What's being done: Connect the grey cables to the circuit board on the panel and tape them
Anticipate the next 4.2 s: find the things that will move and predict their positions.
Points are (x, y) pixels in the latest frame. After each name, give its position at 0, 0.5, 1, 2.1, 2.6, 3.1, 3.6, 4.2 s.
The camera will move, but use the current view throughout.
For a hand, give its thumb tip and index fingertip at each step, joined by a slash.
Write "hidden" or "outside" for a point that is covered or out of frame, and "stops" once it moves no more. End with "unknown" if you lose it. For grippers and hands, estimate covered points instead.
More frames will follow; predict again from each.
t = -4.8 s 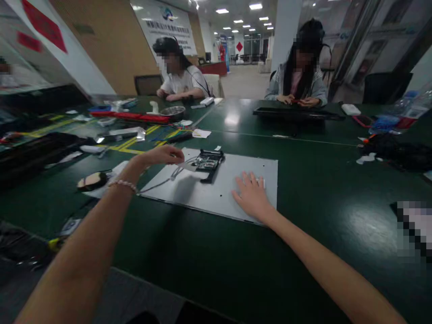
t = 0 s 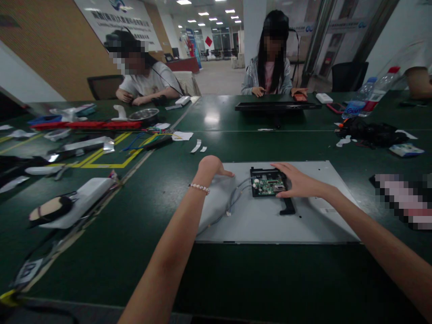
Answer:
long white tape strip: (196, 146) (196, 146) (196, 146) (202, 145) (215, 128) (238, 169) stops
short white tape piece: (203, 149) (203, 149) (203, 149) (203, 149) (210, 157) (219, 166) (229, 178) (230, 178)
right hand: (279, 196)/(271, 164) (287, 203)/(281, 173) (286, 200)/(281, 173) (288, 200)/(282, 174) (289, 200)/(282, 175) (289, 199)/(284, 173) (289, 199)/(285, 172) (292, 191)/(289, 167)

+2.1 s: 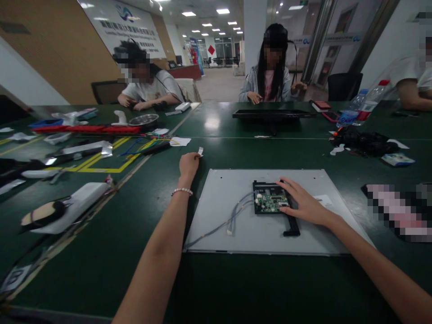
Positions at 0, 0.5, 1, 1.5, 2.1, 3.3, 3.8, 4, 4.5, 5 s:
long white tape strip: (200, 152) (212, 137) (234, 178) (235, 180) stops
short white tape piece: (200, 157) (206, 164) (214, 174) (224, 187) (224, 188) (265, 206) (265, 210) (275, 196) (263, 180) (261, 181)
left hand: (197, 158)/(201, 156) (207, 139)/(209, 137) (228, 181)/(230, 181) (228, 187)/(233, 183) (233, 185)/(237, 185) (259, 213)/(263, 201) (260, 211)/(263, 210) (262, 218)/(268, 206) stops
right hand: (281, 209)/(276, 184) (282, 209)/(276, 184) (282, 209)/(278, 182) (282, 209)/(279, 181) (285, 201)/(282, 177) (274, 213)/(267, 211) (275, 210)/(269, 211) (282, 195)/(277, 194) (266, 180)/(262, 180) (265, 184)/(260, 184)

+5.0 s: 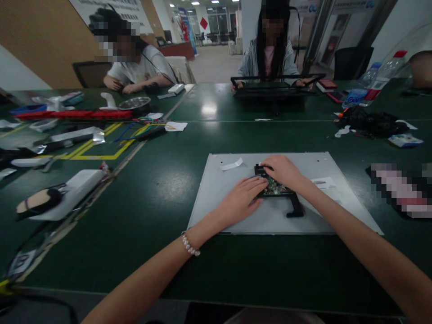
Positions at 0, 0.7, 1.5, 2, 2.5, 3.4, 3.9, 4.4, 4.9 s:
long white tape strip: (232, 165) (232, 166) (232, 165) (239, 187) (240, 192) (241, 194) stops
left hand: (262, 201)/(271, 187) (227, 172)/(229, 168) (221, 169)/(223, 163) (233, 182)/(235, 184) (234, 185)/(239, 190) (238, 189)/(241, 190) (242, 194)/(241, 191) stops
right hand: (265, 168)/(260, 168) (265, 167)/(260, 164) (269, 163)/(264, 159) (260, 172)/(250, 165) (254, 198)/(249, 201) (248, 212)/(242, 209) (248, 213)/(241, 208) (248, 214)/(244, 210) (248, 216)/(245, 213)

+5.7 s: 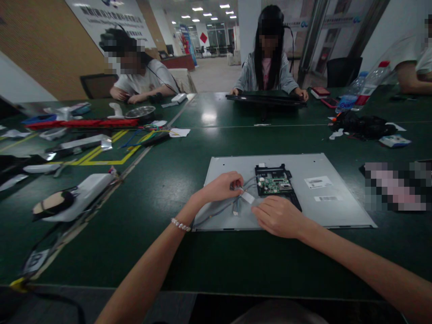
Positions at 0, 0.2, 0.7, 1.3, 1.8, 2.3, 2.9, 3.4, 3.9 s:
grey display panel with circuit board and cables: (274, 190) (274, 190) (274, 190) (274, 190) (239, 185) (206, 178) stops
long white tape strip: (246, 195) (243, 191) (168, 168) stops
left hand: (239, 192)/(242, 188) (240, 192)/(243, 189) (233, 174)/(236, 173) (227, 170)/(230, 166) (247, 181)/(249, 173) (225, 175)/(220, 162) (209, 164)/(202, 162) (199, 151)/(197, 151) unknown
right hand: (258, 216)/(255, 215) (289, 195)/(281, 191) (338, 179)/(338, 173) (313, 190)/(310, 175) (277, 188)/(271, 174) (236, 181)/(235, 170) (230, 180)/(230, 168) stops

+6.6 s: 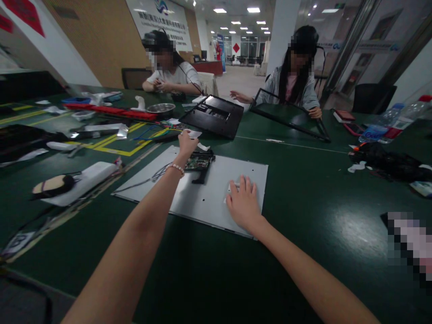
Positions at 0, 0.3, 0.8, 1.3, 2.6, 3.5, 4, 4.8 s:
grey display panel with circuit board and cables: (203, 187) (203, 187) (203, 189) (207, 193) (223, 204) (246, 216) (247, 218) (259, 225)
left hand: (196, 140)/(191, 132) (184, 155)/(173, 148) (179, 161)/(178, 162) (183, 165)/(182, 164) (162, 164)/(165, 163) (186, 171)/(189, 172) (197, 177)/(198, 170) (207, 182)/(209, 179)
right hand: (228, 195)/(232, 182) (229, 195)/(233, 182) (229, 197)/(233, 183) (233, 199)/(236, 185) (246, 187)/(247, 175) (246, 180)/(251, 164) (247, 186)/(246, 167) (263, 184)/(260, 176)

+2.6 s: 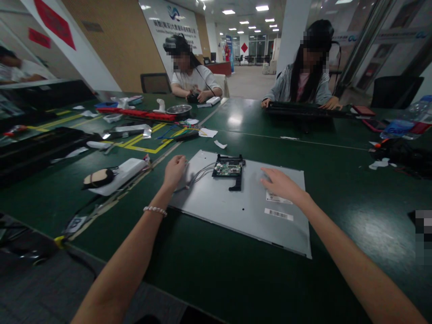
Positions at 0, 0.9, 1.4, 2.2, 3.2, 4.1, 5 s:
grey display panel with circuit board and cables: (241, 195) (263, 207) (265, 208) (277, 215) (281, 219) stops
left hand: (184, 158)/(186, 157) (206, 165)/(208, 166) (216, 170)/(216, 164) (226, 174)/(227, 172) (227, 176)/(230, 174) (236, 186)/(242, 178) (236, 187)/(243, 179)
right hand: (263, 180)/(262, 169) (262, 173)/(267, 158) (264, 179)/(262, 161) (279, 177)/(276, 170) (283, 181)/(280, 178) unknown

